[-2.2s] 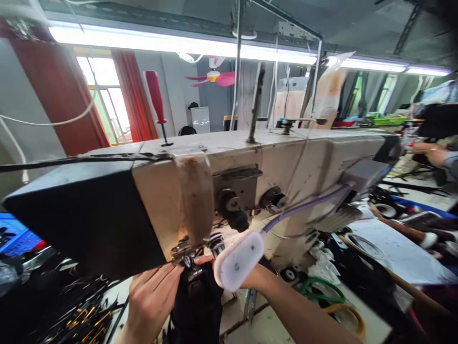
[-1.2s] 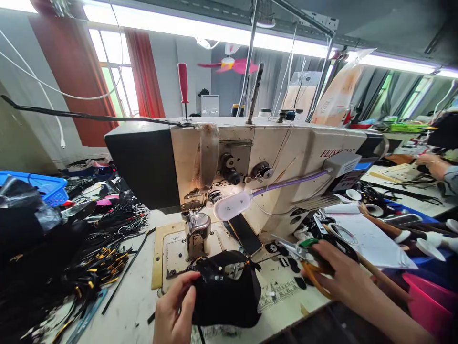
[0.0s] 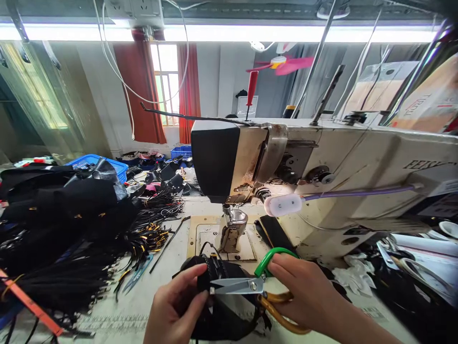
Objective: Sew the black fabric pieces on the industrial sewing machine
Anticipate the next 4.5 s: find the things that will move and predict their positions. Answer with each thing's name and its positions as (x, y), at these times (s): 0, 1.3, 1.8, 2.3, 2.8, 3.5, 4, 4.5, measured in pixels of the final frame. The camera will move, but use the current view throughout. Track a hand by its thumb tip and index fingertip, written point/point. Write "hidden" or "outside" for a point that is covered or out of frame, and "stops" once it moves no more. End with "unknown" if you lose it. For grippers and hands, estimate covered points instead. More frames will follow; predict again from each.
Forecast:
black fabric pouch with zipper: (218, 301) (215, 294) (216, 295) (216, 293) (215, 290) (218, 290) (225, 288) (217, 293)
scissors with green and yellow handles: (259, 286) (261, 282) (260, 273) (255, 271) (252, 268) (252, 269) (275, 293) hidden
left hand: (210, 289)/(206, 268) (194, 277)/(190, 251) (191, 284)/(193, 270) (192, 282)/(193, 267) (194, 279)/(193, 263) (198, 275)/(200, 254) (212, 274)/(214, 253) (190, 282)/(196, 263)
right hand: (277, 286)/(273, 284) (274, 281)/(270, 278) (274, 266)/(271, 271) (266, 264)/(272, 275) (260, 259)/(265, 269) (259, 260)/(260, 270) (284, 284)/(282, 294) unknown

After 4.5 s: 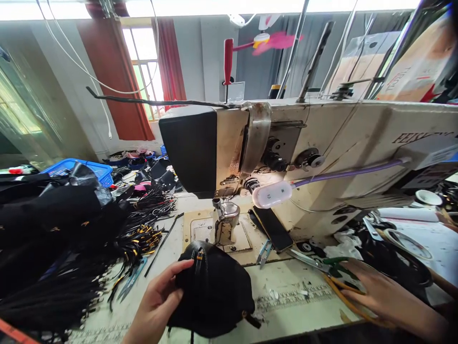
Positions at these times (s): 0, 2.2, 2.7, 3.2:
black fabric pouch with zipper: (213, 291) (221, 223) (220, 233) (218, 228)
left hand: (183, 285)/(189, 264) (201, 235)/(216, 217) unknown

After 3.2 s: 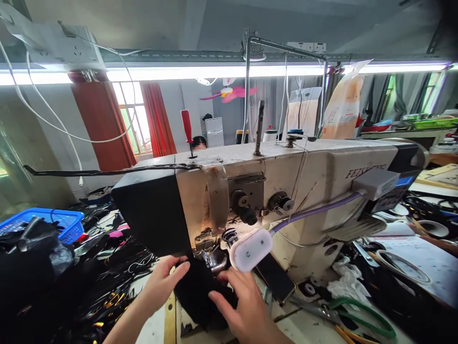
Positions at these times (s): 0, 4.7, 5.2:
black fabric pouch with zipper: (203, 291) (213, 294) (219, 289)
right hand: (223, 292)/(221, 289) (231, 248)/(225, 243) (228, 248)/(223, 248)

